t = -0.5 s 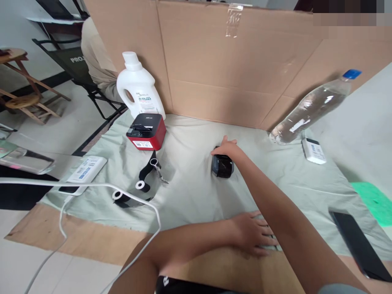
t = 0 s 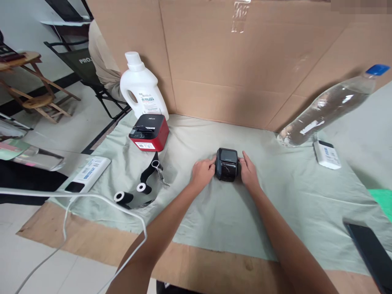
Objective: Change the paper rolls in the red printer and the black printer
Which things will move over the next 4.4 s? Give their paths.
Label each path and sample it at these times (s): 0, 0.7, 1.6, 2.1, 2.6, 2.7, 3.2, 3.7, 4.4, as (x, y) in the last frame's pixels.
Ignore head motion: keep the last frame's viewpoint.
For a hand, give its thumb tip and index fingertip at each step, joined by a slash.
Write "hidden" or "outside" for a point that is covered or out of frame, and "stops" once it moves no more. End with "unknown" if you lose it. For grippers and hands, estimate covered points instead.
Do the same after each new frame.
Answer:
black paper roll with white core: (121, 198) (121, 198) (121, 198) (121, 198) (121, 198) (121, 198) (121, 192) (219, 147) (225, 155)
black paper roll with white core: hidden hidden (228, 154) (231, 137) (173, 155) (172, 155) (170, 151) stops
left hand: (210, 164)/(216, 157) (210, 164)/(216, 158) (219, 163)/(218, 158) stops
right hand: (241, 157)/(241, 151) (240, 161)/(234, 156) (230, 157)/(228, 153) (230, 138)/(230, 134) (167, 153)/(169, 148) (160, 155)/(165, 147) (131, 188)/(120, 192) (225, 151)/(229, 148) (231, 147)/(233, 159)

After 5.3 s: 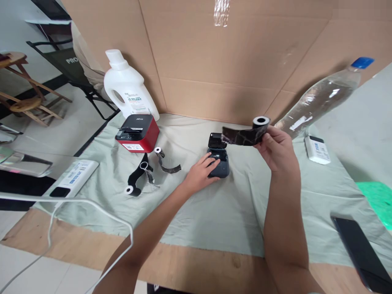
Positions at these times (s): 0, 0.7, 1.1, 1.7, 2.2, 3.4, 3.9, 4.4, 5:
black portable printer: (218, 163) (220, 170) (220, 170) (220, 172) (218, 172) (297, 164) stops
red printer with black lid: (138, 133) (138, 133) (138, 133) (138, 133) (138, 133) (138, 133) (138, 133) (138, 133) (133, 115)
black paper roll with white core: (260, 127) (235, 167) (221, 164) (220, 164) hidden hidden hidden hidden hidden
left hand: (220, 179)/(221, 162) (226, 202)/(223, 178) (222, 183)/(214, 193) (220, 185)/(217, 196) (217, 187)/(215, 197) (234, 226)/(242, 208) (233, 224)/(239, 211) (103, 136)/(104, 134) (111, 123)/(123, 128)
right hand: (262, 133)/(253, 129) (243, 170)/(235, 166) (224, 162)/(221, 159) (229, 149)/(228, 144) (225, 166)/(223, 167) (287, 165)/(298, 153) (229, 167)/(229, 152) (157, 143)/(157, 135) (139, 137)/(147, 107)

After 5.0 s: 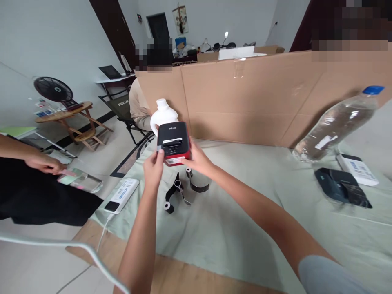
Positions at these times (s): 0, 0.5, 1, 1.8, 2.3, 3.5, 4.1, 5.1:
red printer with black lid: (174, 143) (241, 178) (242, 183) (244, 184) (244, 184) (245, 187) (245, 186) (245, 174)
black paper roll with white core: hidden hidden hidden hidden hidden hidden (245, 160) (181, 161)
left hand: (162, 150)/(166, 153) (233, 193)/(225, 178) (233, 195)/(226, 180) (226, 194)/(229, 185) (231, 194)/(235, 189) (230, 190)/(232, 184) (232, 190)/(232, 183) (239, 191)/(236, 188)
right hand: (178, 160)/(185, 136) (244, 199)/(256, 173) (243, 201)/(257, 178) (242, 201)/(257, 179) (243, 201)/(257, 178) (244, 173)/(237, 175) (241, 167)/(236, 156) (177, 157)/(182, 153)

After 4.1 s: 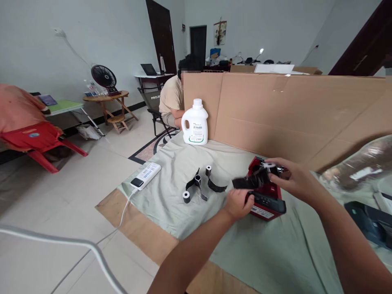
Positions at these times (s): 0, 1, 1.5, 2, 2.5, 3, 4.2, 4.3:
red printer with black lid: (266, 196) (265, 186) (264, 185) (264, 195) (267, 195) (267, 194) (262, 191) (262, 191)
black paper roll with white core: (209, 171) (209, 171) (207, 165) (284, 170) (264, 184) (264, 185) hidden hidden
black paper roll with white core: (274, 170) (201, 159) stops
left hand: (252, 197)/(253, 190) (258, 201)/(254, 197) (256, 200)/(254, 196) (253, 197)/(252, 187) (256, 206)/(262, 200) (257, 208)/(261, 201) (256, 207)/(262, 204) (257, 207)/(263, 203)
right hand: (269, 175)/(264, 164) (200, 154)/(205, 152) (207, 166)/(210, 163) (279, 172)/(266, 168) (271, 184)/(265, 182) (269, 186)/(262, 183) (283, 200)/(276, 188) (282, 202)/(276, 189)

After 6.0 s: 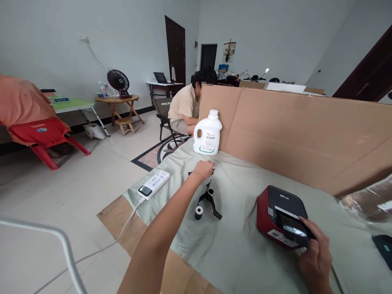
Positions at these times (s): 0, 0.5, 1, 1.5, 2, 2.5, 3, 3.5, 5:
black portable printer: (384, 250) (384, 250) (384, 250) (384, 250) (384, 250) (384, 250) (377, 246) (370, 243) (267, 223)
red printer with black lid: (282, 216) (281, 215) (277, 210) (242, 184) (211, 161) stops
black paper roll with white core: (211, 170) (194, 189) stops
left hand: (210, 170)/(212, 168) (197, 187)/(197, 184) (272, 206)/(270, 195) (235, 181)/(229, 164) (201, 158)/(196, 146) (198, 161)/(195, 150) unknown
right hand: (312, 240)/(302, 220) (311, 239)/(307, 219) (276, 225)/(291, 208) (239, 194)/(254, 181) (211, 169)/(222, 157) (207, 172)/(216, 163) unknown

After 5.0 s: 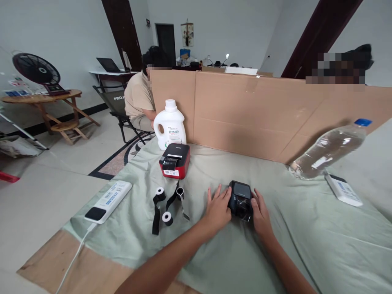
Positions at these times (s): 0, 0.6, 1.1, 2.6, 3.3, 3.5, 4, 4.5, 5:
left hand: (227, 211)/(232, 188) (221, 204)/(232, 190) (222, 203)/(231, 189) (220, 202)/(229, 190) (220, 203)/(229, 190) (220, 204)/(229, 190) (220, 202)/(229, 189) (220, 202)/(230, 190) (233, 197)/(229, 186)

